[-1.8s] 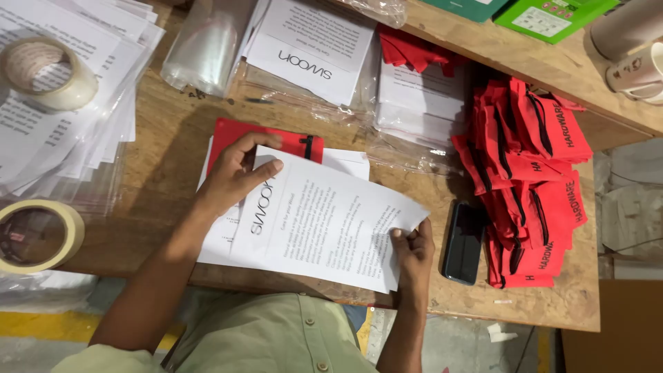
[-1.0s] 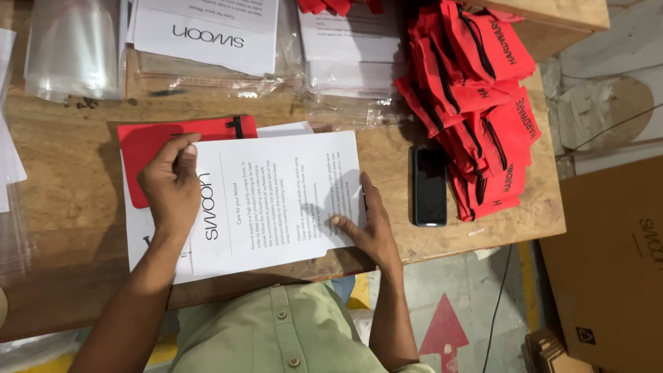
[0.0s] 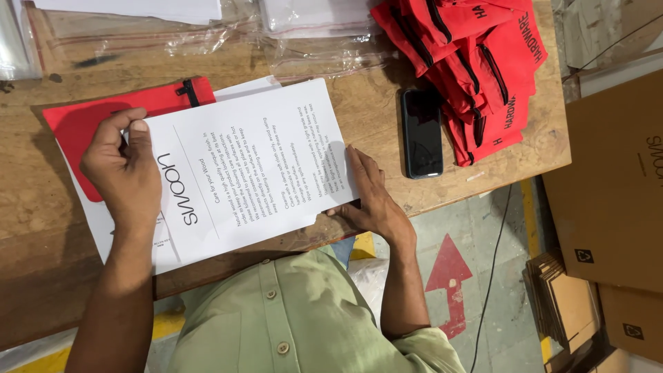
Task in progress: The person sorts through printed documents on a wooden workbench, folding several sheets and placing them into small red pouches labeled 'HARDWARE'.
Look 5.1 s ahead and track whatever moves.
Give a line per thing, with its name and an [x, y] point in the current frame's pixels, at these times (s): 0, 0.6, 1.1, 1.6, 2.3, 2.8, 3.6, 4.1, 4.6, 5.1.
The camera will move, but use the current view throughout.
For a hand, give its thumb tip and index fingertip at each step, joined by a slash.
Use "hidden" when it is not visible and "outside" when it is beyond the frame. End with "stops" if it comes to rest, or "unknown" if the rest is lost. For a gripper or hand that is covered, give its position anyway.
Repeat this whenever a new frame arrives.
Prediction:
white Swoon care leaflet: [249, 173] [248, 173] [250, 170] [260, 156] [276, 144] [266, 152] [219, 154] [212, 160] [207, 167] [218, 167]
left hand: [141, 121]/[144, 120] [140, 119]/[144, 118] [145, 119]/[144, 113] [148, 115]/[145, 103] [152, 107]/[153, 95] [156, 107]/[158, 94] [121, 111]/[125, 94] [121, 110]/[138, 98] [129, 116]/[135, 101] [143, 123]/[127, 95]
right hand: [328, 217]/[350, 148] [327, 219]/[351, 149] [330, 208]/[354, 146] [341, 190]/[383, 140] [312, 162]/[317, 142] [309, 164]/[303, 151] [279, 203]/[230, 177] [268, 209]/[218, 189] [230, 234]/[213, 183] [208, 149]/[219, 93]

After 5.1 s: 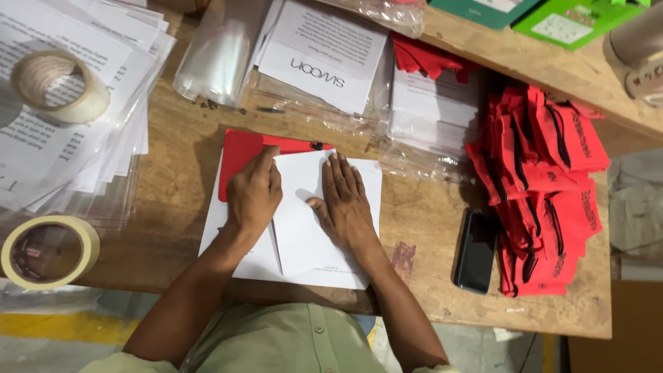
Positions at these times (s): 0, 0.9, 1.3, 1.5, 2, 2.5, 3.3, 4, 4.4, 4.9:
white Swoon care leaflet: [309, 214] [313, 214] [327, 212] [326, 177] [313, 180] [307, 179] [326, 178] [303, 182] stops
left hand: [272, 166]/[274, 145] [268, 162]/[270, 152] [308, 172]/[304, 153] [331, 235]/[342, 200] [309, 249]/[309, 219] [300, 234]/[290, 227] [298, 232]/[290, 226] [295, 231]/[286, 217] [295, 233]/[292, 222] [306, 230]/[293, 227]
right hand: [309, 200]/[329, 162] [325, 299]/[349, 262] [348, 219]/[341, 224] [346, 208]/[342, 199] [353, 218]/[362, 181] [327, 222]/[308, 193] [336, 216]/[349, 206] [330, 228]/[308, 192] [323, 225]/[300, 196] [330, 223]/[337, 186]

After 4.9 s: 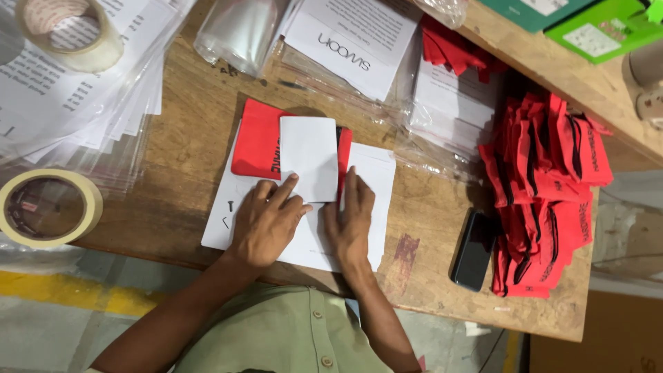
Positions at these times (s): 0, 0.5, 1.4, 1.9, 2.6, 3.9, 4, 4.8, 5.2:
white Swoon care leaflet: [309, 159] [305, 150] [304, 152] [302, 154] [313, 157] [384, 141] [379, 143] [366, 149] [356, 151]
red HARDWARE zipper pouch: [264, 143] [264, 143] [264, 143] [264, 143] [264, 143] [294, 143] [302, 124] [314, 172] [308, 200]
left hand: [309, 210]/[296, 206] [317, 193]/[303, 176] [322, 162]/[329, 134] [319, 150]/[324, 118] [314, 152]/[306, 106] [341, 128]/[341, 119] [347, 146]/[351, 140] [356, 184]/[370, 176] [346, 194]/[346, 187]
right hand: [334, 206]/[347, 169] [340, 227]/[333, 192] [334, 232]/[330, 198] [340, 183]/[336, 151] [314, 122]/[326, 105] [389, 171]/[385, 158] [384, 168]/[380, 156] [377, 175]/[354, 168] [365, 169]/[354, 179]

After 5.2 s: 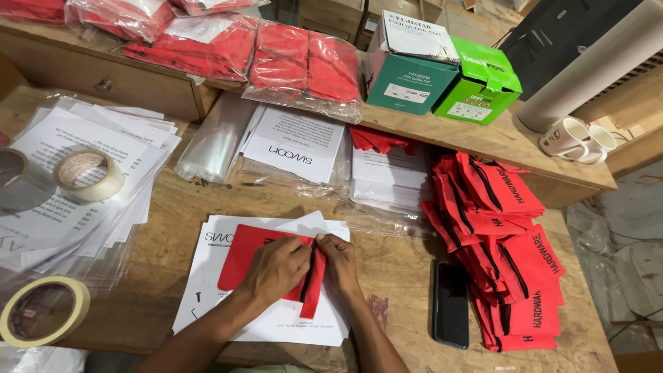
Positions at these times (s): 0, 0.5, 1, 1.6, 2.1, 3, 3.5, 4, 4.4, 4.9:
white Swoon care leaflet: [311, 224] [312, 226] [375, 212] [335, 268] [323, 270] [318, 280] [330, 277] hidden hidden hidden
red HARDWARE zipper pouch: [271, 264] [267, 258] [270, 251] [263, 252] [260, 244] [265, 236] [289, 253] [295, 255] [282, 257] [375, 250]
left hand: [307, 258]/[306, 252] [310, 278]/[294, 269] [300, 258]/[293, 259] [304, 260]/[296, 263] [299, 252]/[292, 252] [297, 262]/[297, 252] [314, 275]/[321, 266] [315, 287]/[322, 272] [303, 301]/[318, 287] [316, 297]/[324, 277]
right hand: [322, 236]/[315, 247] [318, 236]/[308, 244] [365, 238]/[373, 226] [323, 294]/[323, 282] [327, 277]/[346, 253] [320, 281]/[352, 252] [317, 291]/[345, 260] [320, 284]/[329, 287] [327, 284]/[338, 255] [389, 291]/[385, 267]

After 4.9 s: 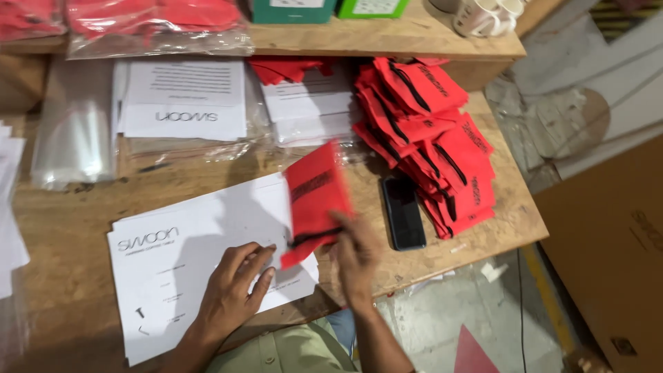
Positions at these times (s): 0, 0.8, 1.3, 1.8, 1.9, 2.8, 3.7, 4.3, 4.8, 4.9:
red HARDWARE zipper pouch: [316, 202] [424, 83] [421, 93] [424, 77] stops
left hand: [273, 271]/[274, 249] [273, 262]/[272, 240] [272, 262]/[272, 243] [277, 266]/[278, 248] [278, 267]/[278, 249] [281, 270]/[281, 250] [279, 271]/[280, 252] [225, 118]/[221, 117] [225, 112]/[231, 115] [223, 114]/[229, 115]
right hand: [344, 235]/[332, 214] [410, 90]/[407, 92] [392, 83]/[402, 75] [381, 58]/[380, 62] [331, 82]/[329, 81] [226, 141]/[224, 119] [231, 128]/[221, 112] [240, 119]/[226, 102] [234, 116]/[228, 109] [236, 117]/[230, 108]

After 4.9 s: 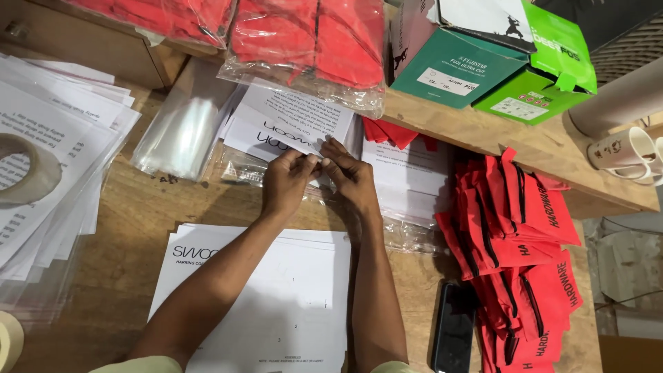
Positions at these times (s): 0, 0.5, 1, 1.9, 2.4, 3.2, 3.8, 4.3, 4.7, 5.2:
white Swoon care sheet: [295, 124] [296, 127] [303, 154] [371, 217] [364, 219] [346, 320] hidden hidden hidden hidden
white coffee table assembly sheet: [256, 304] [256, 304] [256, 304] [241, 319] [237, 307] [244, 308] [278, 307] [278, 314] [272, 317] [269, 319]
left hand: [314, 157]/[318, 157] [308, 167]/[267, 141] [307, 192]/[303, 189] outside/[321, 358] [222, 315]/[213, 311] [307, 365]/[337, 346] [210, 273]/[170, 205] [225, 262]/[230, 248] [220, 271]/[225, 257] [221, 284]/[225, 265]
right hand: [324, 162]/[321, 150] [338, 167]/[331, 149] [361, 170]/[367, 151] [393, 250]/[399, 235] [396, 258]/[401, 244] [358, 314]/[346, 295] [352, 317]/[351, 299] [336, 371]/[371, 306] outside/[360, 326] outside/[358, 326]

